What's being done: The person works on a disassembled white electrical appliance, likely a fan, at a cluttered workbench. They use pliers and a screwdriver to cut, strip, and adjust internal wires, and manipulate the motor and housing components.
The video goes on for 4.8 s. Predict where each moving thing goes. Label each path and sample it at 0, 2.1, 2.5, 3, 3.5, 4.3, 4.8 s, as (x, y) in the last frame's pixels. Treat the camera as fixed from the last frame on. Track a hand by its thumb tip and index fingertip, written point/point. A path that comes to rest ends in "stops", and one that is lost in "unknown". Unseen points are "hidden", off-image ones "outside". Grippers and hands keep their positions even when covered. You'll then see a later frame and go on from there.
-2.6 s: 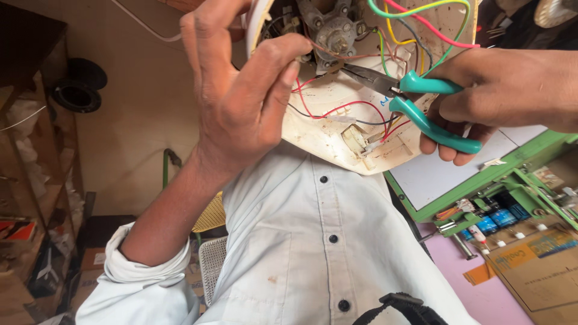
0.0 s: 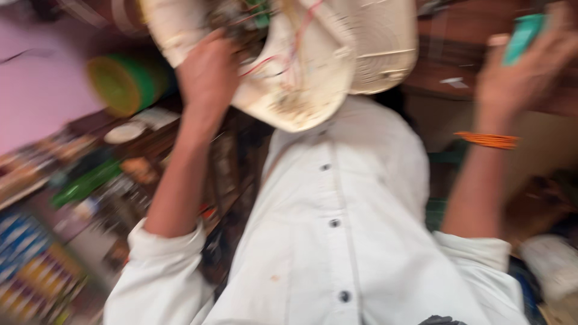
white appliance housing with motor and wires: (257, 45) outside (263, 13) (262, 7) (247, 13) (238, 17) (245, 16)
teal-handled needle-nose pliers: (524, 38) (555, 17) stops
left hand: (239, 53)/(236, 49) (265, 24)/(267, 24) (261, 44)/(252, 43) (259, 45)/(249, 44) (254, 42)/(244, 39) (250, 46)/(238, 40) (252, 47)/(244, 41)
right hand: (502, 43)/(570, 1) outside outside outside outside outside outside

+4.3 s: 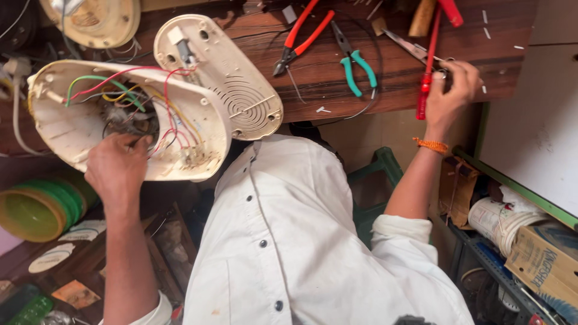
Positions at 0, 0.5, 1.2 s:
white appliance housing with motor and wires: (129, 119) (135, 117) (169, 91)
left hand: (148, 138)/(136, 136) (148, 138)/(141, 135) (155, 127)/(152, 128)
right hand: (442, 74)/(445, 65) (458, 69)/(452, 58) (373, 3)/(364, 1)

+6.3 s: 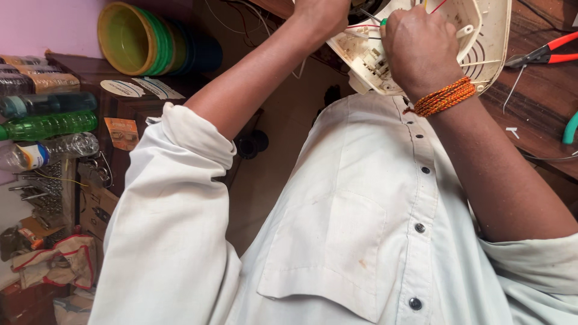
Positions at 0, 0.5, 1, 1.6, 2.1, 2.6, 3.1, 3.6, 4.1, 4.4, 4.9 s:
white appliance housing with motor and wires: hidden hidden (387, 20) (388, 16) (371, 12) (371, 22) (363, 30) (351, 24) (340, 14) (342, 14) (351, 11)
small green-handled screwdriver: (383, 23) (382, 26) (380, 23) (387, 22) (431, 29) outside outside (557, 141) (551, 150) (568, 143) outside
right hand: (382, 29)/(402, 37) (394, 35)/(406, 48) (386, 29)/(400, 42) (383, 28)/(407, 37) (435, 31)/(427, 23) outside outside/(567, 155) (549, 151)/(540, 138) (549, 153)/(538, 144) (564, 149)/(554, 141) outside

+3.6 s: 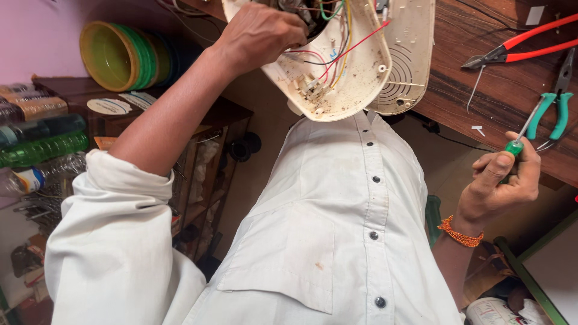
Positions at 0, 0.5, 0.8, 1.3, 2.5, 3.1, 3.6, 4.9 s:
white appliance housing with motor and wires: (312, 41) (298, 32) (300, 33) (308, 31) (307, 32) (307, 17) (313, 21) (313, 21)
small green-handled screwdriver: (516, 144) (526, 149) (544, 137) outside outside outside (509, 91) (530, 93)
small black component with wire leads: hidden hidden hidden hidden hidden outside outside (471, 54)
left hand: (290, 32)/(298, 37) (289, 49)/(289, 42) (286, 52)/(291, 44) (291, 46)/(299, 42) (297, 42)/(297, 36) (304, 6)/outside outside/(367, 9) (466, 62)/(457, 56)
right hand: (505, 157)/(501, 141) (507, 158)/(502, 145) (522, 153)/(517, 141) outside outside/(554, 124) outside/(544, 132) (501, 102)/(498, 95) (524, 142)/(519, 133)

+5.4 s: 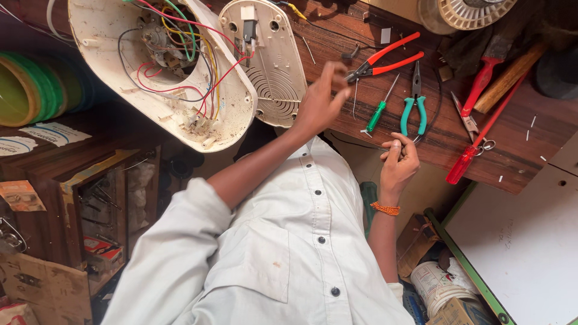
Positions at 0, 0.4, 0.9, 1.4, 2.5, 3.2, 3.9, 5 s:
left hand: (346, 92)/(341, 78) (296, 127)/(296, 125) (226, 152)/(222, 145) (224, 170)/(224, 165) (215, 164)/(214, 159) (216, 170)/(215, 165) (215, 163)/(215, 159) (212, 149)/(213, 146)
right hand: (397, 141)/(393, 135) (407, 131)/(403, 124) (402, 112)/(396, 107) (401, 114)/(396, 109) (384, 100)/(378, 95) (379, 99)/(374, 95) (369, 89)/(364, 82) (344, 98)/(340, 93)

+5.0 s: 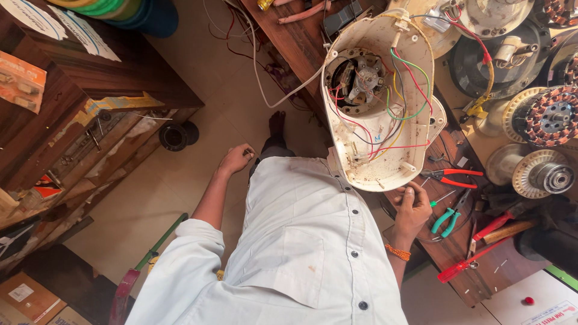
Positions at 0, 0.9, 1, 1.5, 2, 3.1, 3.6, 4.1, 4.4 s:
white appliance housing with motor and wires: (379, 99) (370, 91) (358, 85) (387, 95) (382, 89) (367, 97) (376, 98) (372, 104) (377, 103)
left hand: (254, 153)/(254, 150) (256, 146)/(256, 145) (257, 148)/(257, 146) (253, 139)/(254, 137) (251, 152)/(253, 150) (254, 145)/(255, 148) stops
right hand: (409, 188)/(406, 183) (437, 191)/(429, 174) (433, 188)/(426, 170) (464, 196)/(453, 184) (460, 194)/(451, 186) (472, 161)/(462, 170) (468, 169)/(460, 175) (464, 168)/(470, 163) (466, 169)/(468, 164)

